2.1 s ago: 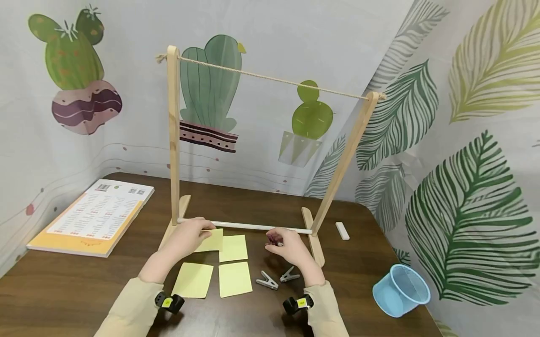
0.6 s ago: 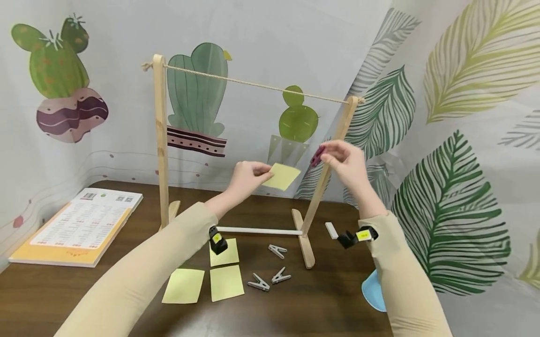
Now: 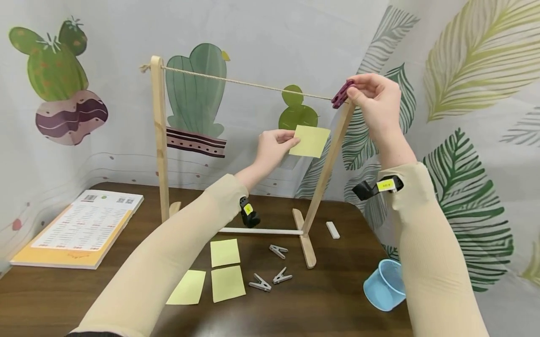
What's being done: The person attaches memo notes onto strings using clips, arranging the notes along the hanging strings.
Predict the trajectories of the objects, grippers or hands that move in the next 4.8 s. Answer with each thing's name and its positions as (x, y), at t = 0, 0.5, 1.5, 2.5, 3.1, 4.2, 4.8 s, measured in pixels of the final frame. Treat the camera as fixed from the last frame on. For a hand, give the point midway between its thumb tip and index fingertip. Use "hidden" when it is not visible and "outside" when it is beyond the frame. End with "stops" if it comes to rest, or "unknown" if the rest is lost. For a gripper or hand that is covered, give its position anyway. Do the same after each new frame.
yellow memo note: (310, 141) (315, 130) (324, 121) (324, 119) stops
left hand: (300, 136) (305, 124) (314, 114) (313, 114) (303, 118) (277, 142) (254, 183)
right hand: (348, 84) (347, 77) (336, 85) (335, 87) (337, 85) (352, 90) (320, 153)

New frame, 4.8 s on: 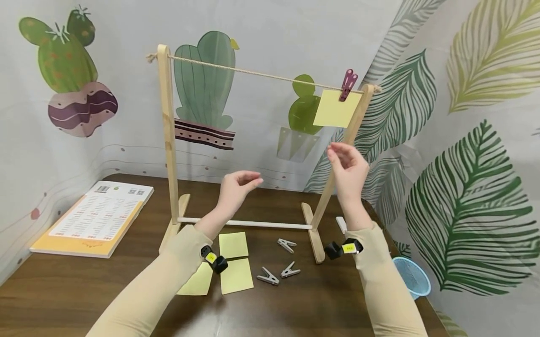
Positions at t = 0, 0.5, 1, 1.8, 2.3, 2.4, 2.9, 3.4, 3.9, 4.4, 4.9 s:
left hand: (263, 178) (249, 204) (242, 225) (234, 237) stops
right hand: (332, 147) (305, 192) (293, 217) (288, 240) (289, 248) (290, 248) (291, 250) (290, 246) (289, 241) (289, 239) (288, 234)

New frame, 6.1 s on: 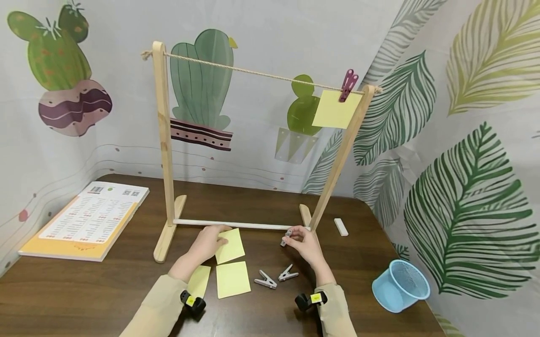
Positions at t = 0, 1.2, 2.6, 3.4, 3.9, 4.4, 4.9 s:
yellow memo note: (230, 245) (229, 246) (242, 230) (258, 203) (266, 170) (277, 141) (284, 112)
gray clothespin: (287, 238) (287, 237) (291, 220) (295, 179) (299, 147) (311, 102) (312, 68)
left hand: (230, 235) (232, 236) (239, 225) (252, 199) (258, 168) (266, 136) (272, 107)
right hand: (287, 236) (287, 233) (291, 217) (295, 177) (303, 141) (315, 92) (316, 55)

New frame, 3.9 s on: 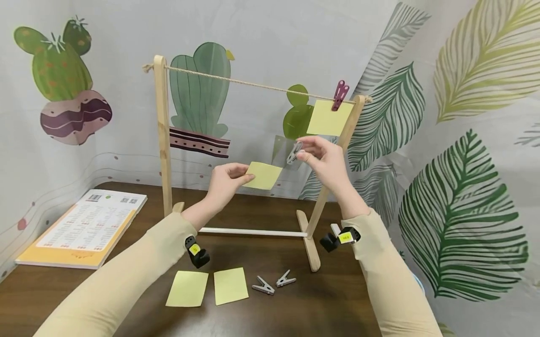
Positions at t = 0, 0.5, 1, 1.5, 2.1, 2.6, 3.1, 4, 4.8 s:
yellow memo note: (262, 176) (273, 148) (279, 120) (284, 118) (288, 117) (290, 116) stops
gray clothespin: (294, 153) (304, 111) (305, 78) (306, 79) (302, 87) stops
left hand: (254, 174) (263, 143) (268, 115) (273, 114) (277, 113) (279, 111) (279, 110) (278, 113) (267, 122)
right hand: (298, 147) (308, 100) (308, 66) (309, 68) (305, 74) (301, 79) (300, 79) (297, 76) (306, 67)

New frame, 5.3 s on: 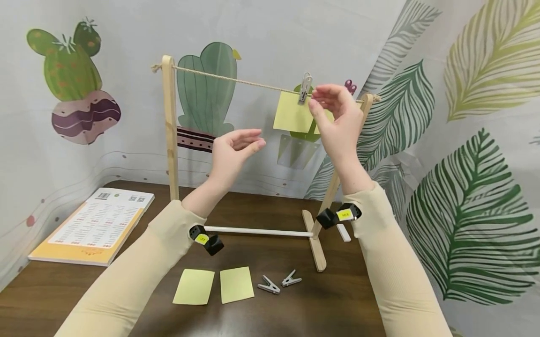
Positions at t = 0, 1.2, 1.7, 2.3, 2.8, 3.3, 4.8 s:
gray clothespin: (269, 286) (269, 286) (269, 286) (269, 286) (266, 284) (264, 281) (262, 271)
left hand: (264, 136) (228, 208) (218, 231) (211, 264) (204, 278) stops
right hand: (316, 93) (280, 214) (266, 243) (265, 274) (266, 285) (263, 282) (259, 276)

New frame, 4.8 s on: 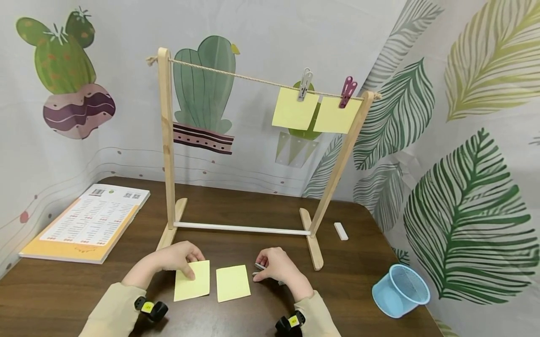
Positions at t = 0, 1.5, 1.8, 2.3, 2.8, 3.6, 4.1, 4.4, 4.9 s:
yellow memo note: (192, 281) (195, 279) (197, 278) (202, 272) (214, 253) (226, 209) (234, 177) (240, 153) (248, 123)
gray clothespin: (260, 270) (258, 264) (256, 261) (256, 249) (259, 230) (264, 194) (266, 156) (264, 131) (269, 84)
left hand: (199, 274) (203, 268) (205, 267) (209, 262) (218, 242) (224, 202) (230, 168) (236, 144) (241, 113)
right hand: (256, 274) (254, 268) (251, 265) (253, 254) (258, 233) (264, 193) (267, 153) (264, 125) (270, 76)

